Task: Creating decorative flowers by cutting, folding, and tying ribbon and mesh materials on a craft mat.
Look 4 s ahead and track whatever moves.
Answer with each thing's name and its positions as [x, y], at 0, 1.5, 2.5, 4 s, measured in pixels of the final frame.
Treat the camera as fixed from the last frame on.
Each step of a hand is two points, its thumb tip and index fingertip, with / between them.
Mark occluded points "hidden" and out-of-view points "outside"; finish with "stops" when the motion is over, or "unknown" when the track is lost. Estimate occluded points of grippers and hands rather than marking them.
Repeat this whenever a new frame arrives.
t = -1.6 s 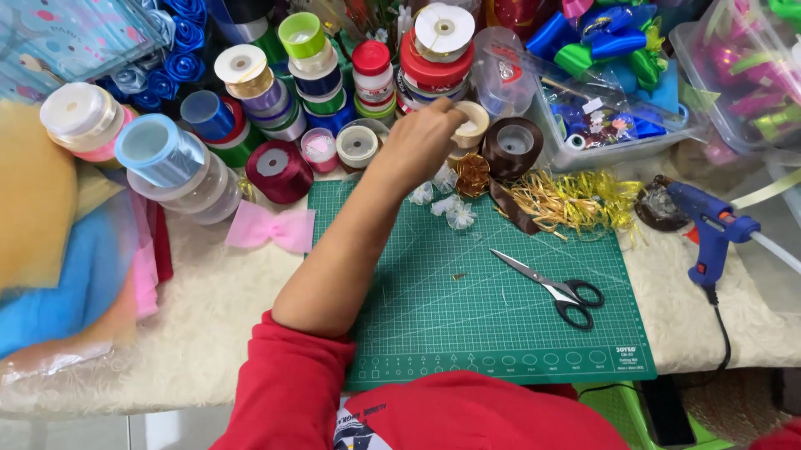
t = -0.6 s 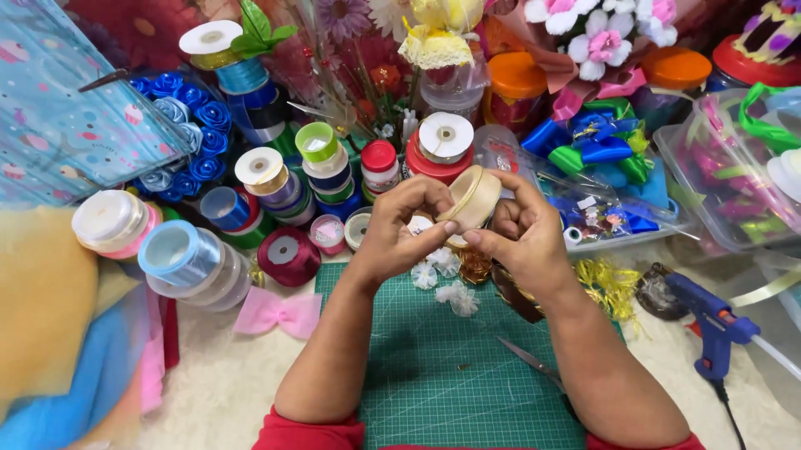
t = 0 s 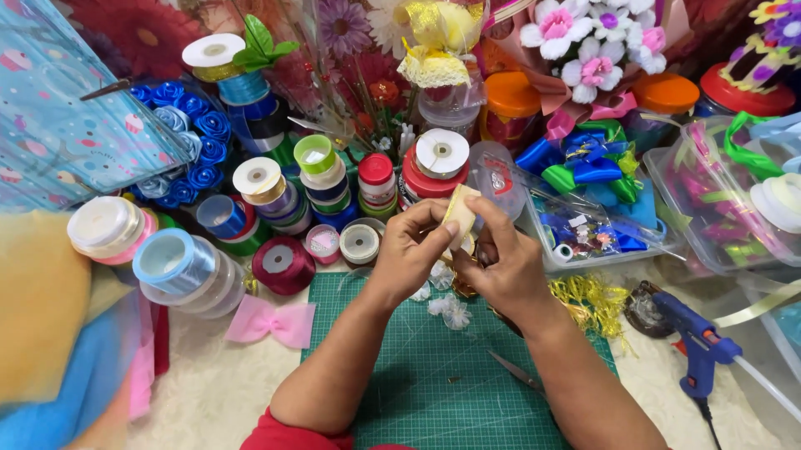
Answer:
cream ribbon spool: [458, 217] [465, 265] [453, 250] hidden
left hand: [459, 225]/[458, 235] [483, 284]/[451, 281] [470, 274]/[434, 273] [408, 328]/[400, 283]
right hand: [457, 250]/[470, 205] [481, 265]/[487, 253] [487, 256]/[489, 240] [444, 263]/[442, 276]

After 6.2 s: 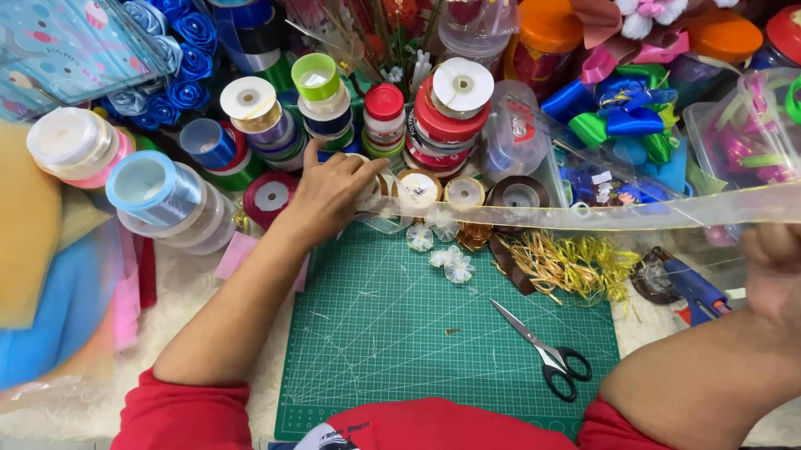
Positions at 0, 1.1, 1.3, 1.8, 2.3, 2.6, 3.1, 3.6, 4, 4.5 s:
cream ribbon spool: [368, 191] [354, 180] stops
sheer gold-edged ribbon: [588, 216] [482, 137] [468, 125] [468, 131] [470, 134] [472, 136] [474, 133] [471, 132] [477, 133] [477, 138]
left hand: [342, 184]/[382, 157] [502, 146]/[491, 103] [486, 134]/[470, 90] [495, 150]/[482, 97] [496, 150]/[489, 102] [504, 151]/[495, 109] [501, 148]/[494, 109] [498, 147]/[489, 109] [498, 151]/[494, 112] [500, 157]/[499, 125]
right hand: outside [552, 162]/[531, 160] [531, 161]/[507, 162] [506, 184]/[504, 148] [507, 177]/[501, 153] [509, 176]/[505, 151] [506, 175]/[501, 161] [504, 182]/[501, 162] [505, 174]/[509, 165] [505, 171]/[506, 160]

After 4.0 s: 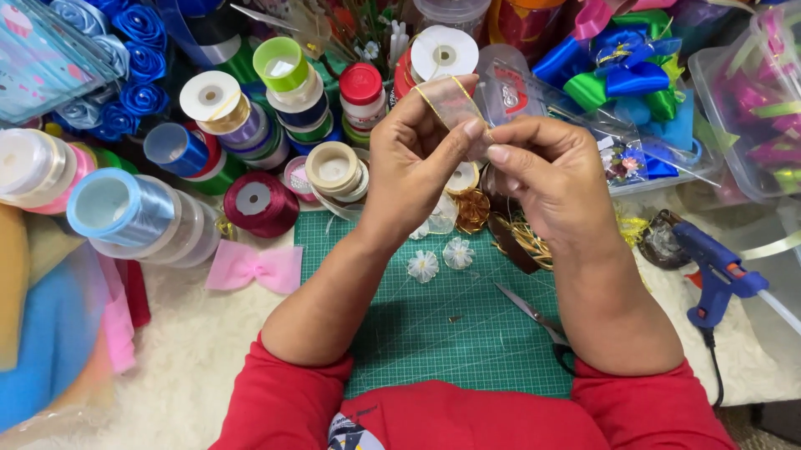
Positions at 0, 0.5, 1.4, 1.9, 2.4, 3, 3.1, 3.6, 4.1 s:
left hand: [480, 126]/[472, 81] [482, 134]/[478, 96] [480, 129]/[479, 94] [480, 134]/[474, 113] [483, 132]/[475, 98] [477, 128]/[471, 103] [477, 129]/[471, 102] [487, 137]/[474, 93] [475, 127]/[472, 111]

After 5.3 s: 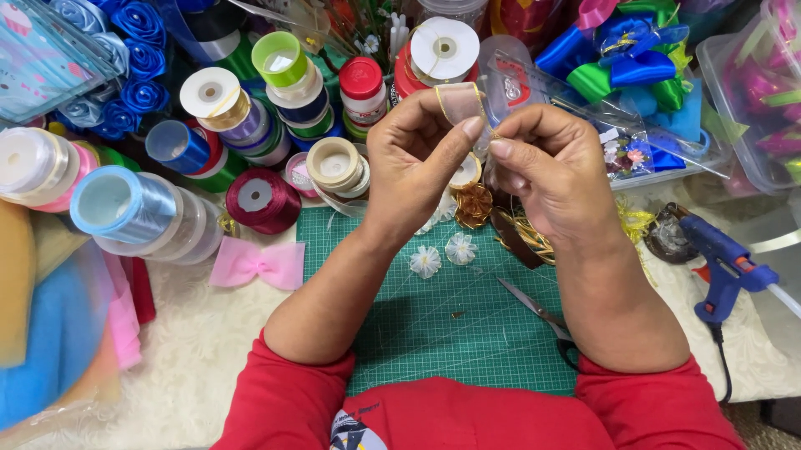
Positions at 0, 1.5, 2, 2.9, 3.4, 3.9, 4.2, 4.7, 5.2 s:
sheer gold-edged ribbon: [463, 106] [463, 108] [480, 119] [474, 118] [463, 108] [467, 111] [463, 109] [480, 122] [462, 110]
left hand: [479, 124]/[475, 106] [469, 121]/[472, 108] [490, 136]/[491, 121] [474, 120]/[489, 108] [473, 120]/[473, 108] [479, 121]/[470, 131] [472, 115]/[467, 124] [463, 110]/[492, 102] [476, 121]/[463, 118]
right hand: [493, 144]/[501, 140] [492, 143]/[496, 140] [496, 142]/[490, 113] [489, 146]/[494, 142] [493, 140]/[498, 136] [491, 142]/[491, 128] [491, 146]/[491, 130] [485, 152]/[490, 146] [491, 142]/[493, 136]

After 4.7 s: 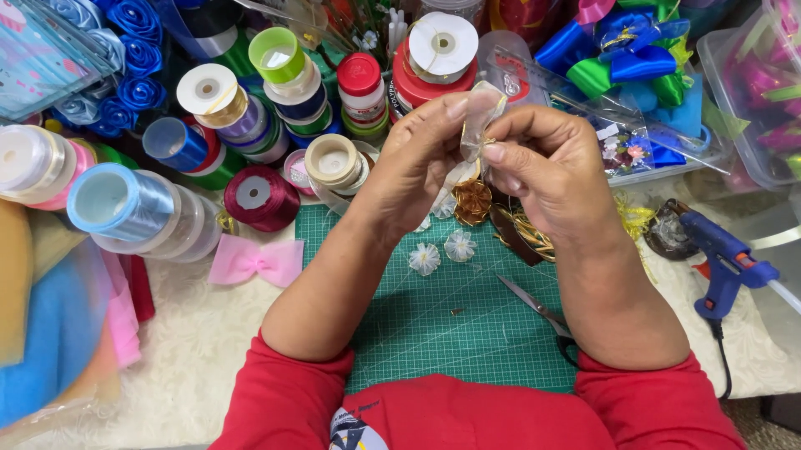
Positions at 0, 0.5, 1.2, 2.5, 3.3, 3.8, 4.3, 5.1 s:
sheer gold-edged ribbon: [479, 119] [461, 107] [461, 104] [468, 113] [460, 106] [466, 105] [467, 105] [456, 101]
left hand: [462, 106]/[492, 98] [475, 118]/[462, 115] [469, 114]/[458, 112] [487, 128]/[482, 120] [475, 116]/[472, 110] [482, 112]/[480, 104] [488, 113]/[486, 100] [470, 98]/[469, 77]
right hand: [485, 149]/[489, 143] [490, 139]/[492, 133] [491, 140]/[490, 123] [491, 134]/[491, 113] [489, 139]/[494, 135] [488, 131]/[492, 125] [490, 128]/[494, 120] [481, 139]/[482, 120]

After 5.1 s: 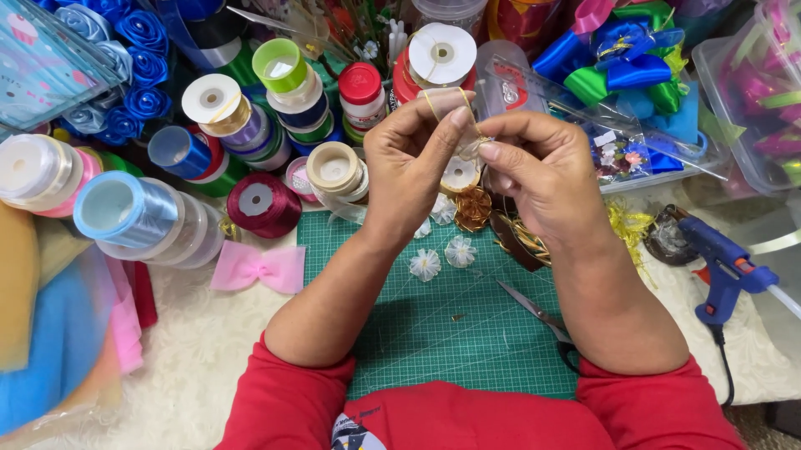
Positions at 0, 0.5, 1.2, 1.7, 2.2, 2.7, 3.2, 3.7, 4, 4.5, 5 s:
sheer gold-edged ribbon: [454, 110] [454, 111] [466, 116] [460, 115] [472, 117] [466, 119] [476, 121] [472, 122] [452, 122] [444, 113] [457, 120]
left hand: [468, 107]/[467, 87] [468, 113]/[469, 100] [485, 126]/[482, 113] [474, 115]/[470, 115] [490, 131]/[486, 119] [474, 117]/[473, 117] [455, 111]/[482, 104] [465, 120]/[463, 92] [469, 124]/[454, 73] [469, 122]/[424, 55] [486, 139]/[457, 74]
right hand: [479, 147]/[480, 128] [480, 146]/[482, 130] [485, 138]/[485, 119] [481, 148]/[483, 133] [487, 133]/[487, 114] [484, 147]/[486, 129] [478, 152]/[480, 144] [481, 157]/[483, 145] [474, 164]/[477, 153] [478, 150]/[483, 146] [483, 144]/[479, 123]

